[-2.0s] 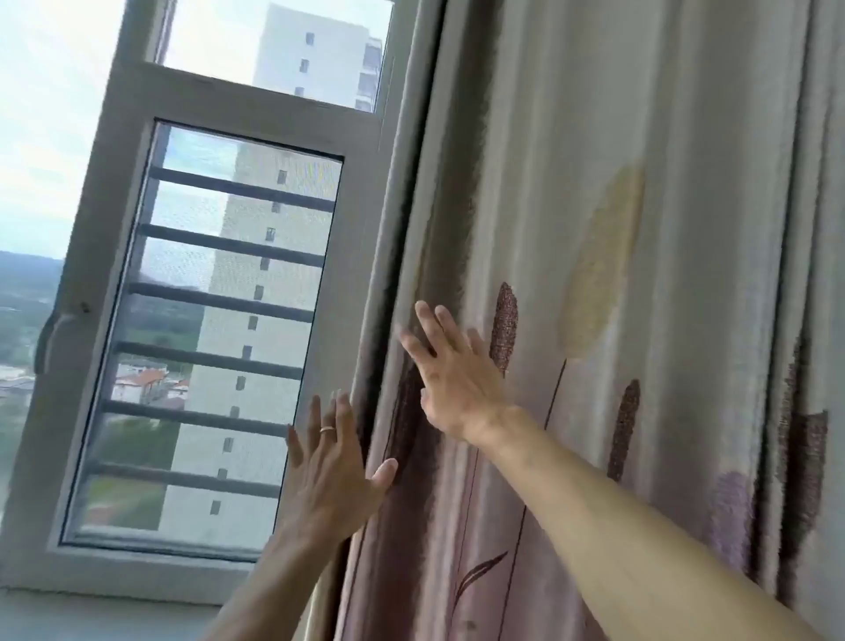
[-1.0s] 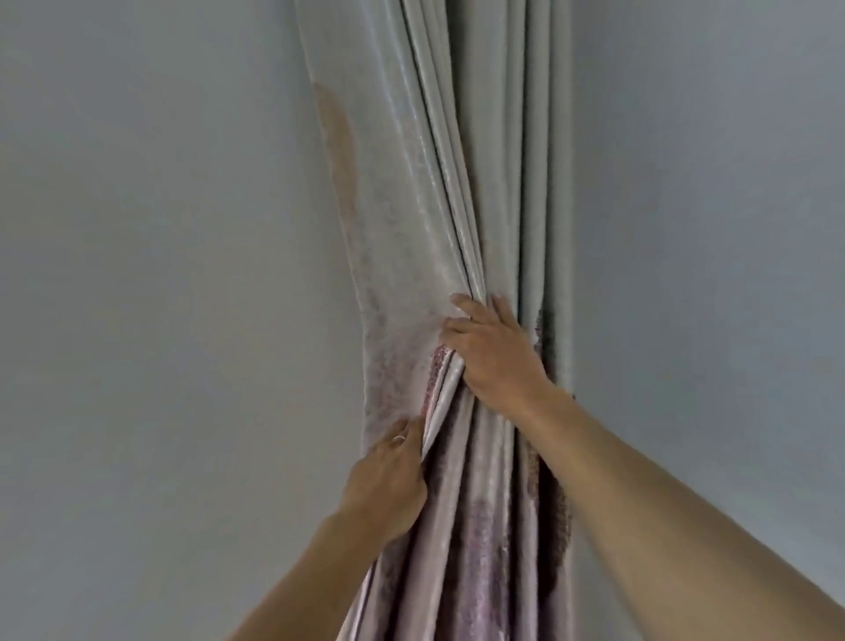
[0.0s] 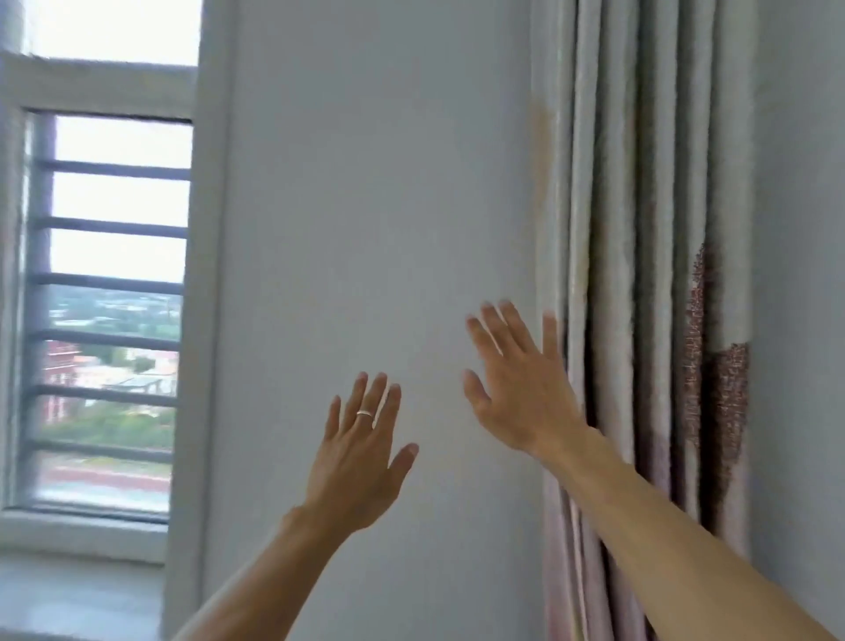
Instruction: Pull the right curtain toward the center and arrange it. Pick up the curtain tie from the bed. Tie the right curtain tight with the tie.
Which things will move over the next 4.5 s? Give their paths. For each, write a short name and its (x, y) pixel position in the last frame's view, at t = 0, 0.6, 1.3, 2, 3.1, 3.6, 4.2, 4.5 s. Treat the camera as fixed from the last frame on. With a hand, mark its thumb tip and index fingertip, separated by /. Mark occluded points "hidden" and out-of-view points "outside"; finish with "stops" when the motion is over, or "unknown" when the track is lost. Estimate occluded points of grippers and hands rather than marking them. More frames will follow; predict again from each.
cream and pink patterned curtain: (640, 344) (640, 344) (640, 344) (640, 344) (640, 344) (640, 344) (527, 377) (560, 373)
ruffled lilac satin curtain tie: hidden hidden hidden hidden outside (219, 548) (746, 483) (641, 447)

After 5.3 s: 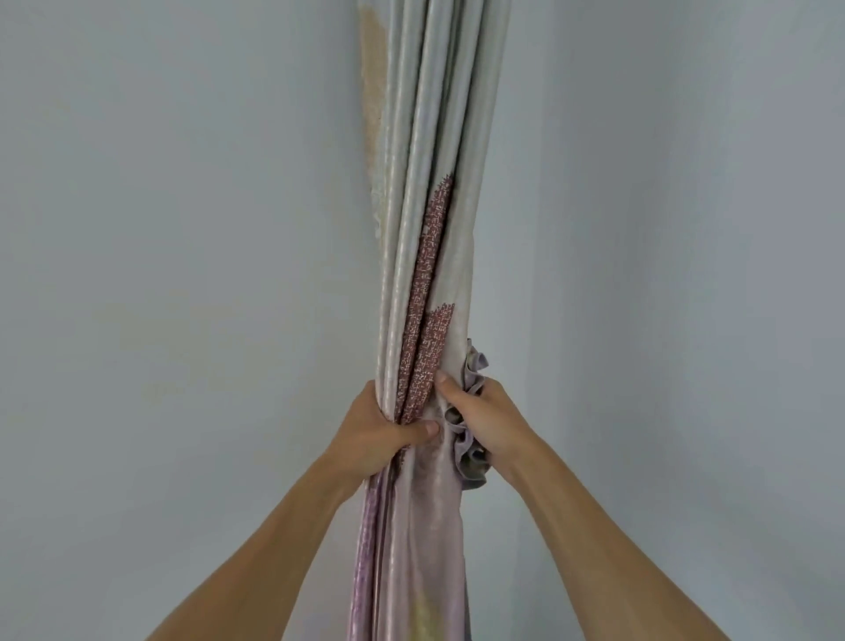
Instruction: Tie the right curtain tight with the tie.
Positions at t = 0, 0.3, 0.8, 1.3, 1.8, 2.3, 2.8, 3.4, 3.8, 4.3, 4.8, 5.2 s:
cream and pink patterned curtain: (422, 344) (416, 346) (433, 341) (377, 368) (299, 378) (183, 405) (275, 406) (549, 437) (547, 420) (467, 410) (376, 406) (345, 388)
ruffled lilac satin curtain tie: (470, 423) (485, 442) (514, 440) (444, 415) (271, 439) (197, 432) (266, 441) (505, 478) (521, 476) (463, 476) (397, 466) (371, 439)
left hand: (438, 430)/(425, 386) (449, 446)/(455, 404) (452, 424)/(463, 392) (438, 407)/(386, 398) (325, 441)/(309, 442) (245, 447)/(206, 443) (337, 483)/(347, 516) (485, 510)/(507, 524) (475, 500)/(494, 521) (454, 491)/(478, 504) (405, 483)/(409, 484) (384, 476)/(394, 469)
right hand: (432, 373)/(423, 388) (427, 394)/(430, 412) (447, 398)/(461, 411) (382, 461)/(408, 461) (369, 445)/(387, 474) (331, 444)/(338, 475) (394, 426)/(405, 489) (502, 518)/(494, 524) (498, 507)/(490, 519) (474, 491)/(462, 499) (424, 504)/(421, 549) (404, 449)/(387, 469)

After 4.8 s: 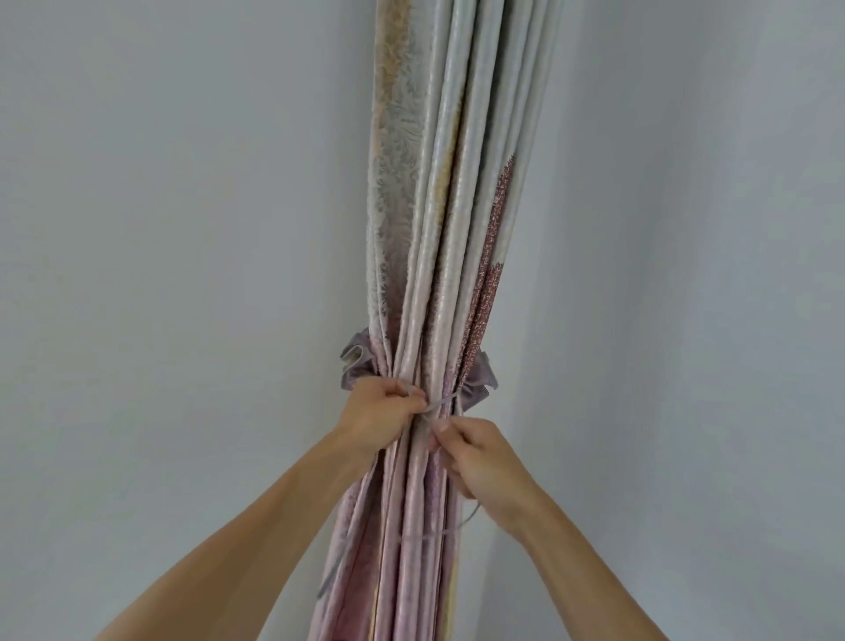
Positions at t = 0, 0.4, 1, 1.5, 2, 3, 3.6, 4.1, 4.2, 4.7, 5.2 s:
cream and pink patterned curtain: (425, 324) (413, 312) (418, 303) stops
ruffled lilac satin curtain tie: (422, 383) (407, 362) (420, 368) (438, 378) (450, 379) (479, 379) (439, 378) (418, 375) (411, 371) (404, 368) (412, 376)
left hand: (422, 404)/(426, 405) (407, 394)/(416, 390) (410, 368)/(405, 396) (414, 360)/(419, 383) (455, 379)/(453, 412) (469, 389)/(487, 401) (441, 370)/(439, 401) (381, 368)/(405, 373) (369, 356)/(394, 363) (387, 353)/(379, 356) (370, 377)/(359, 377)
right hand: (438, 420)/(435, 450) (422, 377)/(408, 392) (410, 424)/(403, 401) (486, 455)/(507, 470) (458, 404)/(454, 421) (494, 407)/(494, 425) (455, 389)/(456, 392) (426, 386)/(419, 387) (422, 373)/(411, 376) (405, 366)/(403, 376) (464, 383)/(457, 395)

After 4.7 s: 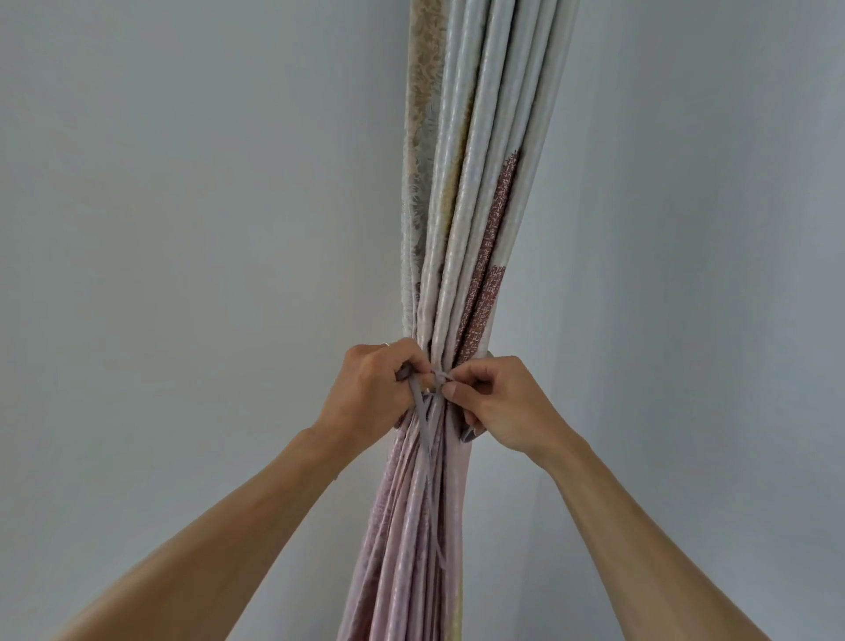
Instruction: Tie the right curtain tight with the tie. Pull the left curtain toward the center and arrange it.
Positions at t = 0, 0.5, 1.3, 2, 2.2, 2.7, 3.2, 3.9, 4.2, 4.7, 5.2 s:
ruffled lilac satin curtain tie: (444, 386) (448, 394) (448, 391) (471, 389) (477, 391) (462, 392) (438, 384) (437, 377) (440, 388) (497, 392) hidden
left hand: (427, 372)/(420, 375) (410, 394)/(399, 394) (401, 374)/(391, 390) (455, 369)/(466, 380) (471, 383)/(481, 398) (459, 380)/(462, 385) (418, 372)/(430, 373) (415, 379)/(408, 379) (411, 389)/(403, 388) (154, 410)/(138, 340) unknown
right hand: (444, 384)/(442, 394) (500, 400)/(493, 413) (492, 385)/(478, 392) (494, 371)/(476, 367) (475, 368)/(456, 363) (469, 379)/(464, 382) (453, 370)/(442, 372) (492, 378)/(480, 392) (504, 392)/(494, 405) (235, 333)/(257, 276) unknown

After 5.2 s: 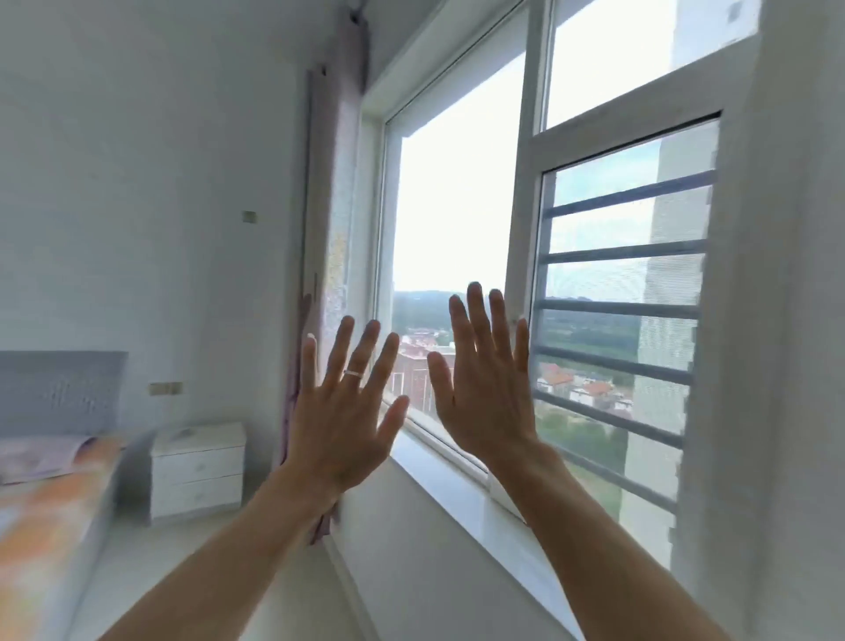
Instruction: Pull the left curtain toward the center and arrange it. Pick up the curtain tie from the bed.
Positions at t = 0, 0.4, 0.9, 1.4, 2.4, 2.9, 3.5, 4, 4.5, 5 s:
cream and pink patterned curtain: (321, 284) (321, 284) (321, 284) (321, 284) (303, 296) (294, 297) stops
left hand: (406, 394)/(393, 336) (309, 350)/(299, 315) (314, 333)/(303, 314) (306, 326)/(297, 314) (298, 311)/(299, 312) (290, 314)/(290, 317) (269, 319)/(265, 313) (186, 343)/(175, 334) (68, 427)/(39, 430) outside
right hand: (434, 349)/(454, 297) (335, 325)/(348, 292) (334, 316)/(342, 297) (317, 312)/(324, 299) (300, 295)/(307, 283) (294, 301)/(298, 290) (273, 306)/(276, 297) (192, 323)/(185, 313) (47, 399)/(23, 392) outside

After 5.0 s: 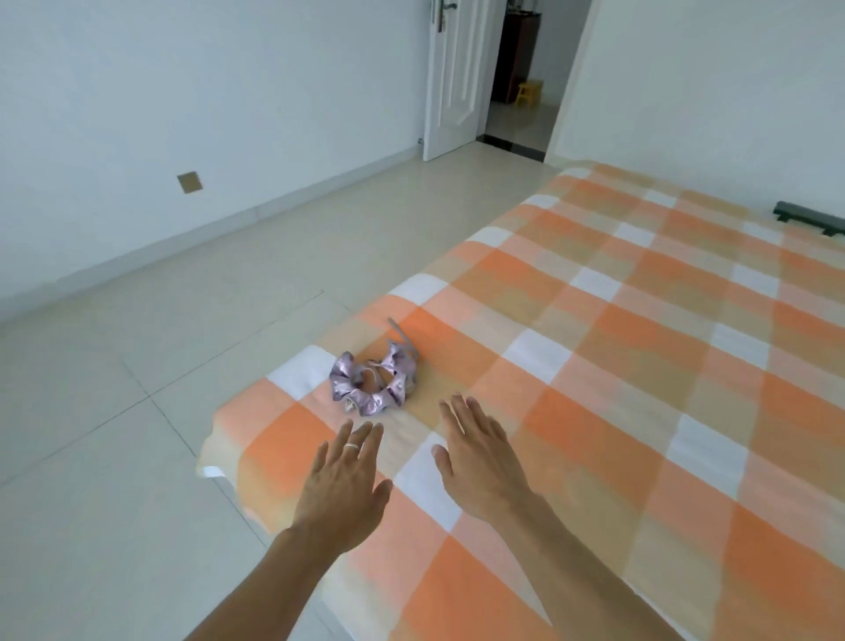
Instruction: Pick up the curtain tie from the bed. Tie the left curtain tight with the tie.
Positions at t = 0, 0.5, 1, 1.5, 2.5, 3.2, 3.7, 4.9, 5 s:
ruffled lilac satin curtain tie: (374, 385) (377, 398) (430, 410) hidden hidden hidden hidden hidden hidden
left hand: (391, 468)/(378, 413) (374, 420)/(371, 394) (433, 397)/(421, 406) outside unknown
right hand: (439, 439)/(444, 396) (411, 412)/(392, 390) (456, 424)/(453, 413) unknown

